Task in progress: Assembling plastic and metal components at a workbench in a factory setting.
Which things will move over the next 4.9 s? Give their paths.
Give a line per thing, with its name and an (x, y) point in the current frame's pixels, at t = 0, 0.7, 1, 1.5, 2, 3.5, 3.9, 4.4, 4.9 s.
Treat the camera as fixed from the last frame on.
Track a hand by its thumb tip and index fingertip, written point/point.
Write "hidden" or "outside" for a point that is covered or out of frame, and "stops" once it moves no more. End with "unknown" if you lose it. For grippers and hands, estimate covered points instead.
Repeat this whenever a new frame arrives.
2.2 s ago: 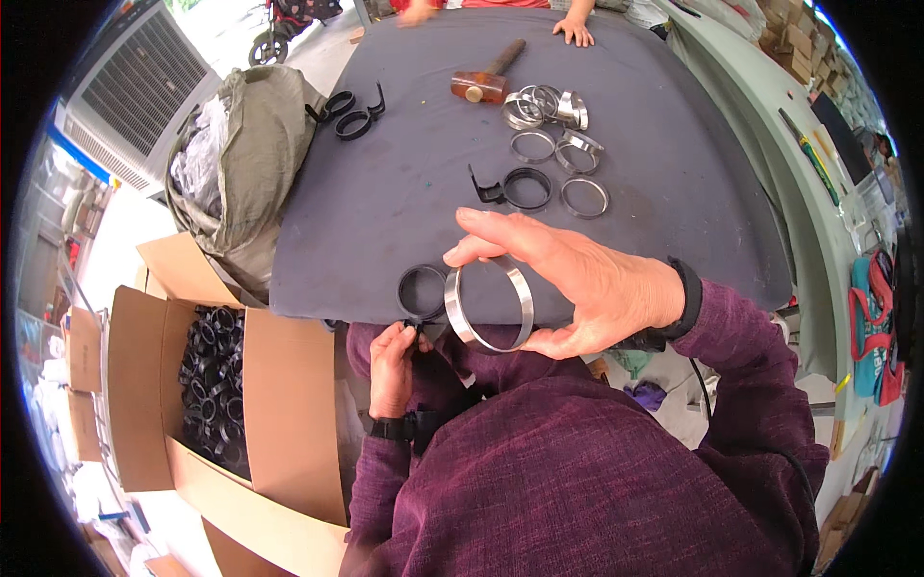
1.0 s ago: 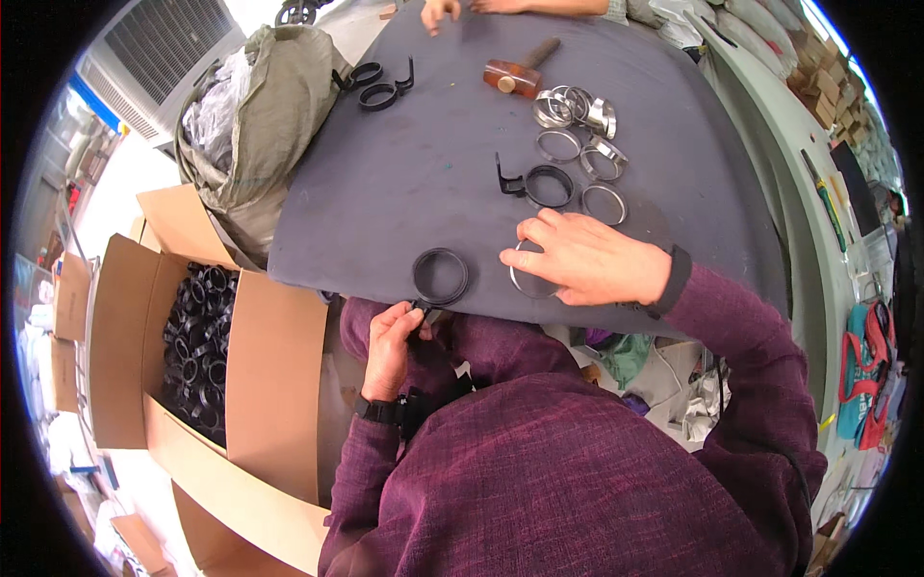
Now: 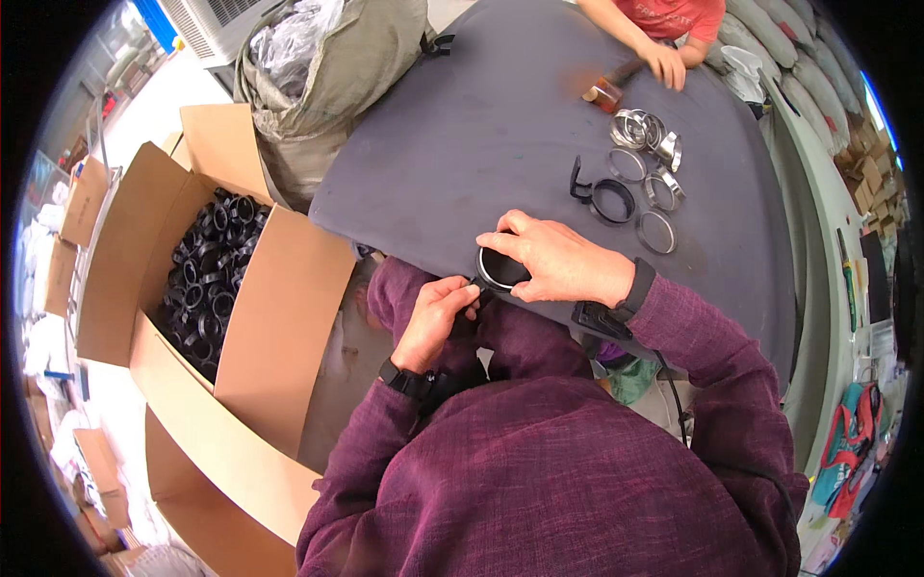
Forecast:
black plastic ring holder: (497, 273) (493, 223) (491, 200) (487, 160) (555, 108) (558, 94) stops
shiny steel ring: (502, 265) (499, 214) (496, 191) (493, 153) (562, 104) (565, 94) stops
black plastic ring holder: (439, 45) (439, 45) (439, 45) (439, 45) (439, 45) (437, 52) (422, 104) (490, 213) (483, 240)
shiny steel ring: hidden hidden hidden hidden hidden hidden hidden (595, 131) (602, 232)
left hand: (475, 289)/(479, 304) (473, 294)/(477, 306) (466, 296)/(472, 308) (461, 186)/(458, 208) (537, 125)/(524, 119) (430, 70)/(426, 72) (396, 112)/(390, 107) (453, 215)/(445, 214) (453, 255)/(442, 281)
right hand: (522, 286)/(487, 239) (462, 279)/(457, 238) (453, 276)/(452, 236) (622, 184)/(621, 176) (606, 199)/(616, 190) (517, 265)/(524, 235) (569, 161)/(572, 139) (614, 153)/(620, 152) (615, 203)/(614, 224)

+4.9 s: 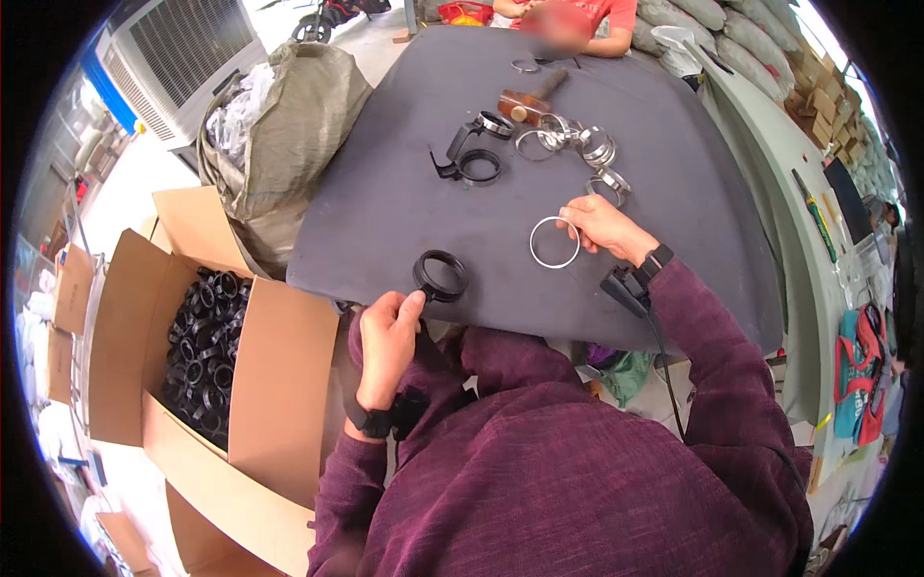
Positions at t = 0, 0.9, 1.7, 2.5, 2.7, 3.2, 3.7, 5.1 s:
black plastic ring holder: (439, 276) (457, 288) (448, 302) (442, 296) (445, 219) (471, 138) hidden (491, 145)
shiny steel ring: (554, 242) (542, 251) (448, 294) (445, 290) (464, 218) (482, 139) hidden (497, 144)
left hand: (418, 295)/(413, 320) (432, 318)/(440, 334) (440, 318)/(448, 334) (424, 313)/(436, 323) (399, 253)/(408, 247) (350, 231)/(348, 222) (384, 260)/(380, 251) (217, 326)/(208, 326)
right hand: (561, 212)/(565, 232) (549, 277)/(537, 233) (474, 291)/(440, 287) (430, 321)/(410, 279) (466, 254)/(450, 206) (475, 170)/(482, 135) (555, 156)/(558, 159) (552, 257)/(550, 209)

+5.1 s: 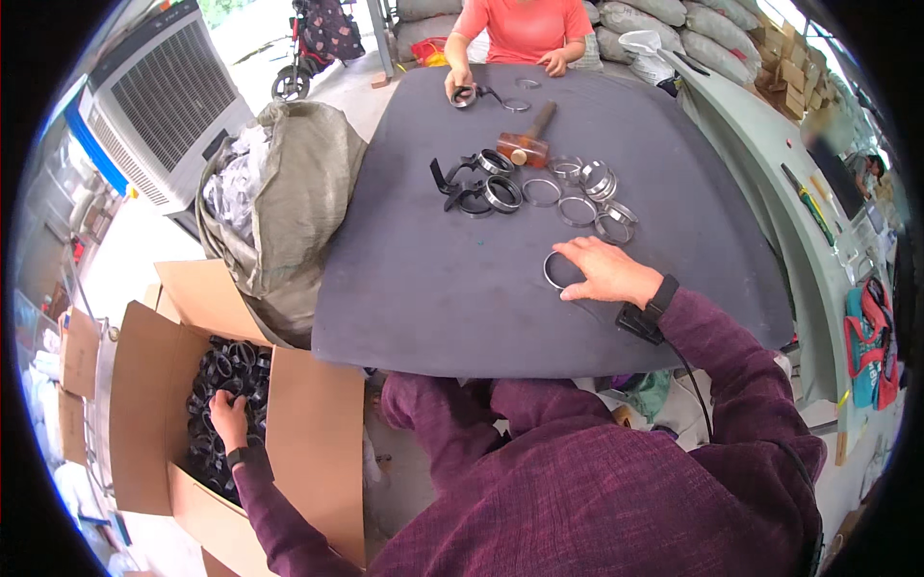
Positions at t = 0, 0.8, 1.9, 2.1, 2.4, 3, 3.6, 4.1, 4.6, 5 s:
black plastic ring holder: hidden (468, 329) (492, 329) (507, 349) (503, 350) (491, 362) (488, 359) (473, 199) (481, 203) (481, 203)
shiny steel ring: (564, 270) (561, 289) (556, 290) (522, 331) (504, 347) (492, 354) (492, 351) (482, 201) stops
left hand: (240, 398)/(230, 398) (443, 323)/(441, 339) (479, 345)/(445, 359) (487, 371)/(483, 380) (491, 375)/(492, 386) (491, 384)/(494, 390) (484, 375)/(487, 384) (289, 368)/(289, 365) (255, 455)/(254, 457) (220, 460)/(214, 460)
right hand: (570, 297)/(562, 250) (566, 315)/(554, 270) (561, 316)/(548, 269) (546, 341)/(503, 308) (532, 342)/(486, 333) (495, 377)/(461, 338) (473, 381)/(448, 341) (473, 217)/(469, 192) (519, 234)/(501, 199) (515, 250)/(504, 221)

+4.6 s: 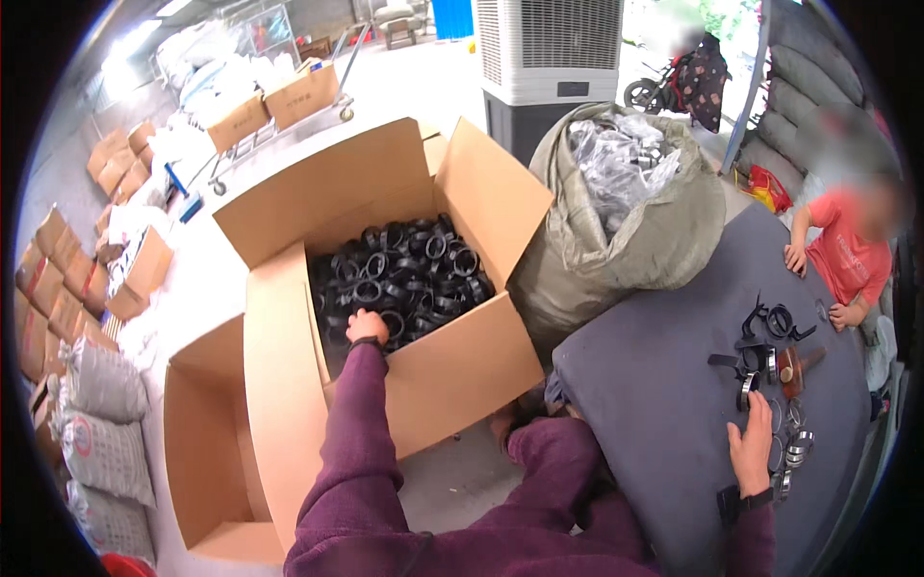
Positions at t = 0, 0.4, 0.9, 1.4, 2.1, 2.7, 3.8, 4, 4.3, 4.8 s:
black plastic ring holder: hidden hidden hidden (422, 228) (730, 444) (720, 482) (649, 470) stops
shiny steel ring: (773, 415) (773, 415) (773, 415) (773, 415) (773, 415) (773, 415) (738, 467) (734, 474) (727, 480) (717, 512)
black plastic ring holder: hidden hidden (362, 277) (406, 256) (680, 434) (678, 404) stops
left hand: (377, 324)/(374, 322) (350, 297)/(344, 289) (355, 264)/(351, 258) (396, 238)/(393, 229) (676, 405)/(680, 397) (672, 383)/(677, 357) (620, 483)/(609, 497) stops
right hand: (736, 428)/(754, 393) (728, 439)/(744, 414) (738, 445)/(750, 424) (709, 447)/(725, 418) (740, 443)/(751, 420) (732, 480)/(735, 461) (745, 483)/(737, 484) (734, 490)/(758, 468) (716, 500)/(735, 455) (716, 515)/(739, 489)

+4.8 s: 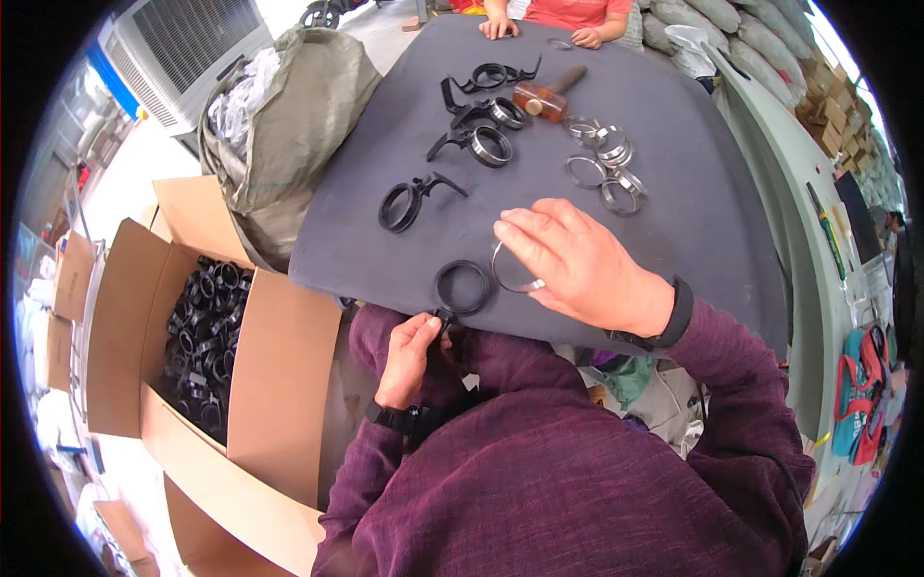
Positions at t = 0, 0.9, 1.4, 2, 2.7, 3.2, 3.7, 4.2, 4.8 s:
black plastic ring holder: (462, 288) (464, 287) (461, 292) (461, 283) (461, 271) (521, 147) stops
shiny steel ring: (518, 265) (555, 245) (462, 285) (470, 277) (479, 266) (525, 146) stops
black plastic ring holder: (401, 206) (401, 206) (401, 206) (401, 206) (401, 206) (434, 197) (431, 222) (455, 287) (452, 284)
shiny steel ring: (585, 172) (585, 172) (585, 172) (585, 172) (585, 172) (569, 199) (552, 229) (555, 243) (495, 273)
left hand: (437, 320)/(445, 339) (439, 320)/(447, 338) (441, 317)/(450, 335) (442, 324)/(449, 339) (398, 271)/(413, 278) (447, 197)/(423, 205) (424, 256)/(420, 255) (446, 320)/(421, 305) (444, 323)/(440, 332)
right hand: (533, 267)/(505, 227) (562, 257)/(543, 219) (489, 302)/(442, 265) (429, 311)/(416, 270) (476, 294)/(459, 251) (566, 175)/(568, 179) (571, 210)/(562, 208) (562, 273)/(551, 218) (513, 288)/(480, 246)

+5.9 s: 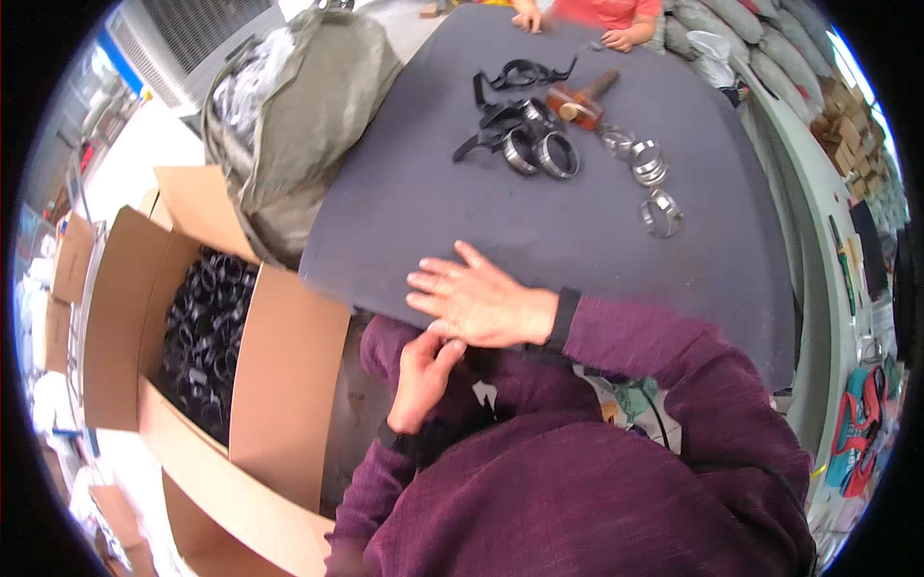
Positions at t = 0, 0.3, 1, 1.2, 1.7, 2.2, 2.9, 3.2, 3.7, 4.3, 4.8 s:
shiny steel ring: hidden hidden (560, 105) (557, 107) (549, 109) (541, 112) stops
black plastic ring holder: hidden hidden hidden hidden hidden (188, 351) (489, 285) (533, 285) (499, 305) (491, 301) (489, 278)
nested shiny steel rings: (648, 163) (648, 163) hidden hidden hidden (638, 155) (579, 229) (542, 272) (545, 264) (538, 269) (545, 258)
left hand: (461, 343)/(460, 342) (461, 345)/(461, 346) (262, 201)/(258, 194) (223, 299)/(218, 294) (257, 342)/(254, 340) (193, 353)/(182, 364) (468, 277)/(469, 274) (505, 300)/(505, 285) (485, 342)/(489, 344) (474, 341)/(473, 352) (480, 313)/(486, 330)
right hand: (437, 331)/(416, 295) (433, 324)/(415, 282) (562, 115)/(566, 93) (627, 151)/(630, 122) (654, 167)/(654, 161) (655, 151)/(651, 140) (530, 273)/(516, 241) (558, 272)/(540, 255) (640, 225)/(642, 216) (536, 303)/(515, 236) (545, 279)/(535, 216)

